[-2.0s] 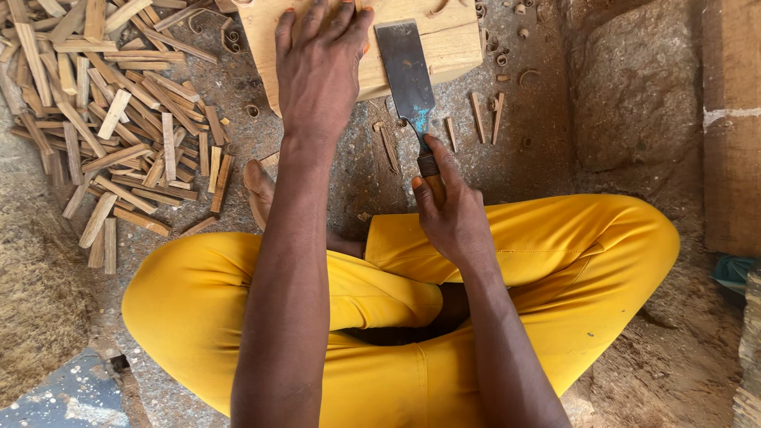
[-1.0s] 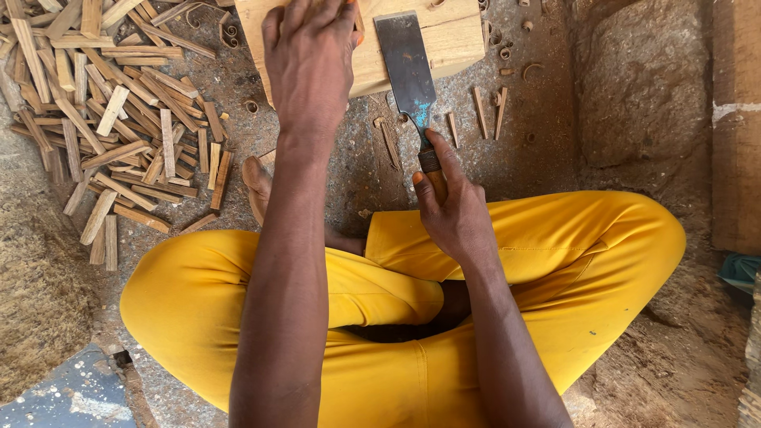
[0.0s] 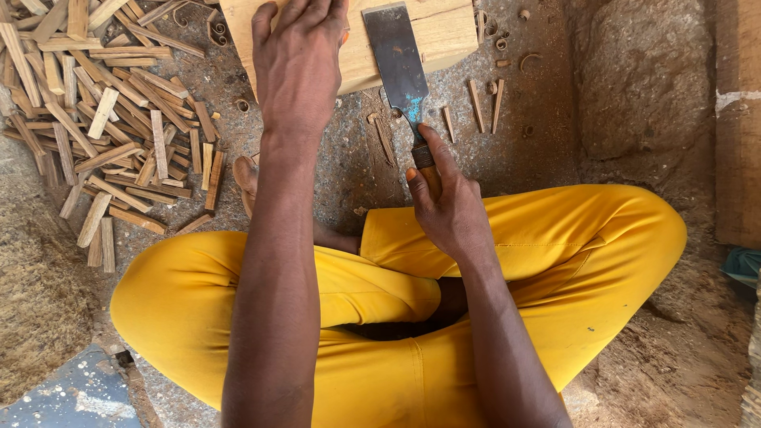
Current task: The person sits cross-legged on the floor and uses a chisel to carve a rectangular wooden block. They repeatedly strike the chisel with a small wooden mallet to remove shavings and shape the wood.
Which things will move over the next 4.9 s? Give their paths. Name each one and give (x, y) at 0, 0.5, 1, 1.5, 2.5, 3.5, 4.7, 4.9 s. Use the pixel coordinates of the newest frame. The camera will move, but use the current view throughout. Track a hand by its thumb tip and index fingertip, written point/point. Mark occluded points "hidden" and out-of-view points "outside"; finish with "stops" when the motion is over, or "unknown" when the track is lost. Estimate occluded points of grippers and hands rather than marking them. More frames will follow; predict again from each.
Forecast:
wide chisel with wooden handle: (410, 105) (414, 103) (412, 103) (412, 109) (381, 126) (391, 118) (320, 17) (331, 22)
left hand: (337, 32)/outside (338, 32)/outside (340, 31)/(346, 11) (332, 32)/(341, 15) (331, 45)/(343, 4) (326, 47)/(339, 12) (330, 9)/outside (323, 41)/outside
right hand: (411, 172)/(425, 126) (412, 172)/(429, 125) (411, 171)/(428, 122) (412, 177)/(427, 132) (387, 199)/(399, 151) (405, 177)/(410, 141) (330, 89)/(331, 58) (336, 91)/(336, 48)

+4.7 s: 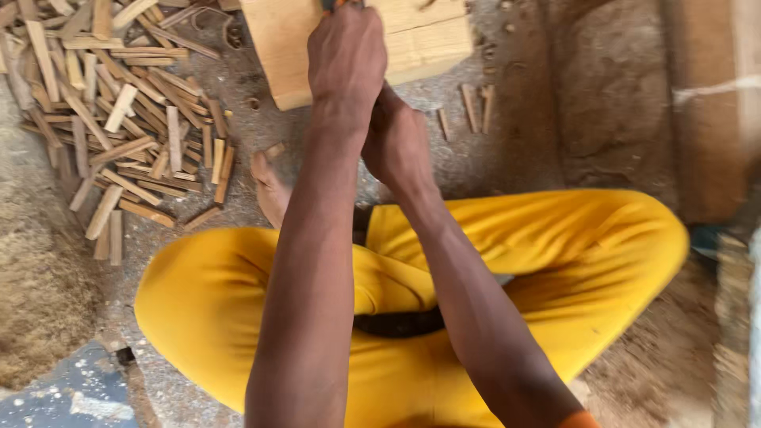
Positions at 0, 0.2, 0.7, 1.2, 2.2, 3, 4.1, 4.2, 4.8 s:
wide chisel with wooden handle: (353, 36) (365, 41) (456, 82) (434, 130) (419, 128) (403, 88) (465, 101) (454, 96) (479, 97)
thin wooden stick: hidden hidden (371, 23) (387, 66) (372, 33) hidden hidden hidden (344, 16)
left hand: (359, 29)/(356, 19) (354, 57)/(366, 16) (347, 61)/(348, 0) (377, 55)/(372, 12) (344, 62)/(363, 18) (390, 101)/(389, 69) (363, 57)/(367, 24) (355, 56)/(366, 19) (348, 53)/(347, 27)
right hand: (362, 102)/(364, 74) (368, 104)/(370, 65) (447, 142)/(462, 105) (436, 189)/(447, 157) (428, 192)/(435, 156) (400, 157)/(412, 110) (452, 164)/(469, 132) (451, 165)/(462, 135) (470, 158)/(486, 129)

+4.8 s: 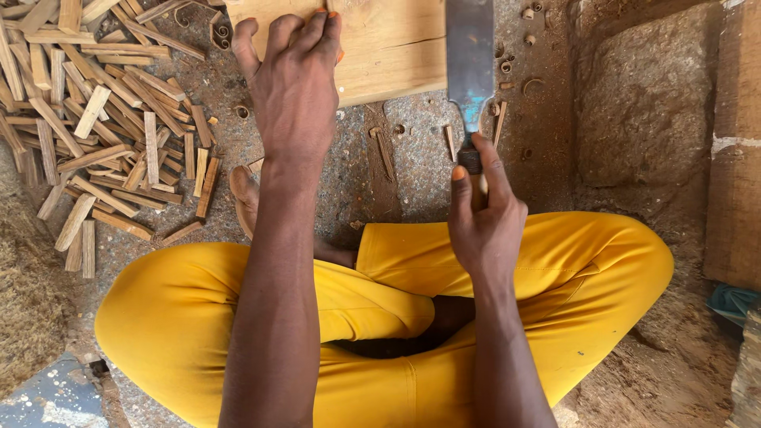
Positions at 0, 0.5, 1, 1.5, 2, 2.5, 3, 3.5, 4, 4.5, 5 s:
wide chisel with wooden handle: (471, 103) (412, 125) (404, 139) (394, 138) (383, 115) (370, 50) (432, 88) (428, 140) (418, 135) (407, 132) (398, 122)
thin wooden stick: (327, 7) hidden hidden hidden hidden hidden outside (350, 16) (369, 26) (407, 46) (475, 134)
left hand: (331, 48)/(330, 19) (333, 52)/(335, 21) (321, 57)/(349, 18) (335, 64)/(347, 15) (353, 82)/(371, 56) (345, 41)/outside (336, 43)/(352, 14) outside outside (422, 24)/outside (493, 114)/(489, 92)
right hand: (458, 170)/(477, 139) (418, 193)/(426, 160) (412, 206)/(422, 171) (402, 208)/(410, 170) (387, 185)/(394, 145) (363, 126)/(373, 83) (425, 165)/(440, 129) (427, 199)/(439, 166) (417, 196)/(430, 159) (393, 205)/(419, 152) (387, 221)/(397, 204)

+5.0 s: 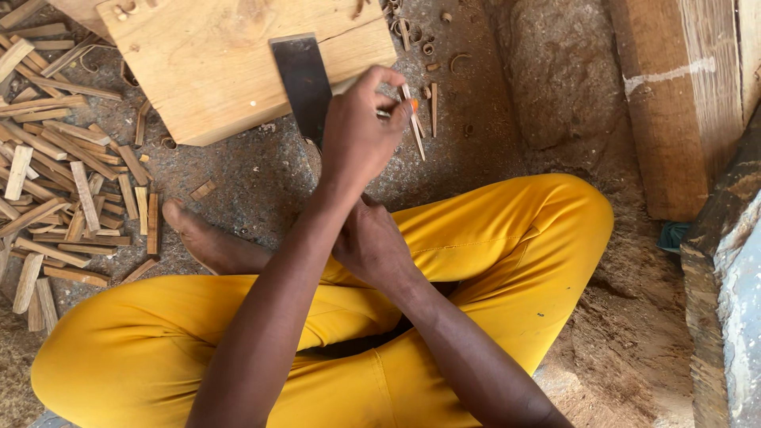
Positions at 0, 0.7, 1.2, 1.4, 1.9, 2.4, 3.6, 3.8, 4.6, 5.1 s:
wide chisel with wooden handle: (319, 128) (320, 132) (327, 138) (330, 142) (332, 139) (331, 136) (317, 104) (320, 108) (332, 124) (350, 123)
thin wooden stick: hidden hidden hidden hidden hidden (157, 36) hidden hidden (244, 1) outside
left hand: (408, 102)/(401, 81) (197, 69)/(192, 39) (90, 159)/(83, 153) (73, 148)/(45, 134) (70, 150)/(43, 150) (186, 22)/outside (394, 35)/outside (333, 26)/outside (259, 46)/(248, 20) (267, 57)/(252, 11)
right hand: (330, 226)/(337, 208) (327, 212)/(338, 150) (339, 213)/(350, 155) (338, 213)/(347, 156) (342, 213)/(348, 155) (342, 211)/(346, 152) (342, 206)/(345, 153) (342, 206)/(351, 149) (340, 206)/(349, 146) (358, 197)/(368, 150)

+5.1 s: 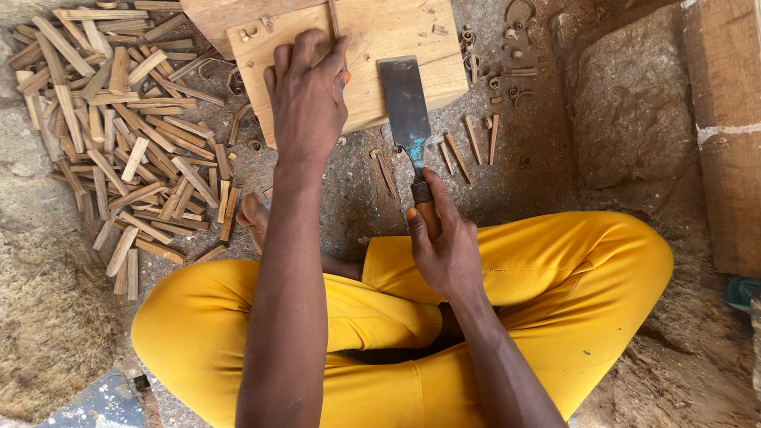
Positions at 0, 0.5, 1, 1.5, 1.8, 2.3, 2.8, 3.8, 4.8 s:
wide chisel with wooden handle: (414, 144) (405, 146) (382, 156) (378, 156) (379, 156) (381, 155) (380, 153) (360, 110) (409, 140)
thin wooden stick: (334, 24) (341, 37) (335, 36) (335, 40) hidden hidden hidden hidden (331, 43)
left hand: (347, 79)/(341, 40) (333, 76)/(342, 47) (329, 88)/(341, 48) (332, 82)/(338, 47) (331, 81)/(337, 45) (336, 84)/(335, 44) (335, 83)/(336, 42) (360, 84)/(363, 63) (345, 78)/(337, 47)
right hand: (411, 212)/(427, 170) (408, 215)/(421, 173) (396, 221)/(398, 179) (390, 223)/(395, 180) (390, 224)/(395, 183) (392, 223)/(396, 184) (392, 222)/(396, 179) (361, 161)/(370, 141) (414, 205)/(424, 172)

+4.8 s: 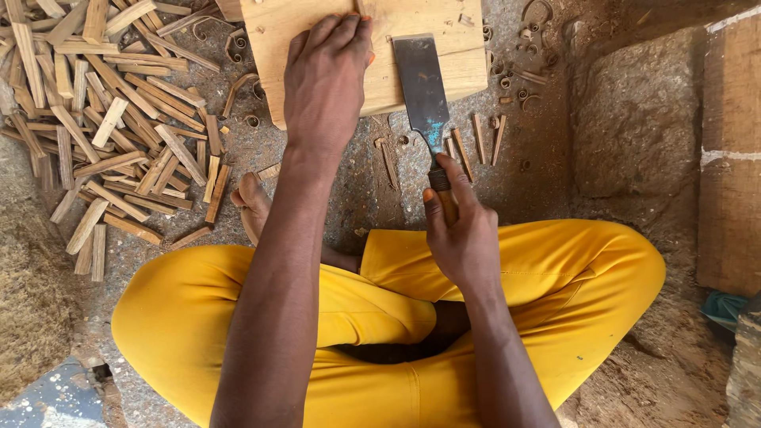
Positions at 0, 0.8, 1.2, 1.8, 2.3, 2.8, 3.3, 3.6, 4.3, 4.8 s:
wide chisel with wooden handle: (432, 128) (407, 143) (405, 141) (405, 140) (404, 139) (408, 137) (407, 129) (396, 97) (452, 85) (424, 129)
thin wooden stick: (361, 14) hidden hidden hidden hidden hidden (364, 28) stops
left hand: (367, 55)/(363, 20) (344, 66)/(366, 23) (344, 62)/(368, 16) (345, 62)/(369, 17) (341, 65)/(366, 18) (348, 71)/(363, 26) (398, 120)/(395, 92) (386, 96)/(390, 61) (329, 50)/outside (359, 56)/(362, 16)
right hand: (430, 196)/(442, 163) (411, 208)/(421, 171) (408, 206)/(417, 170) (408, 206)/(416, 170) (407, 206)/(416, 169) (417, 199)/(423, 166) (411, 199)/(423, 163) (395, 165)/(404, 124) (440, 144)/(450, 114) (423, 193)/(434, 160)

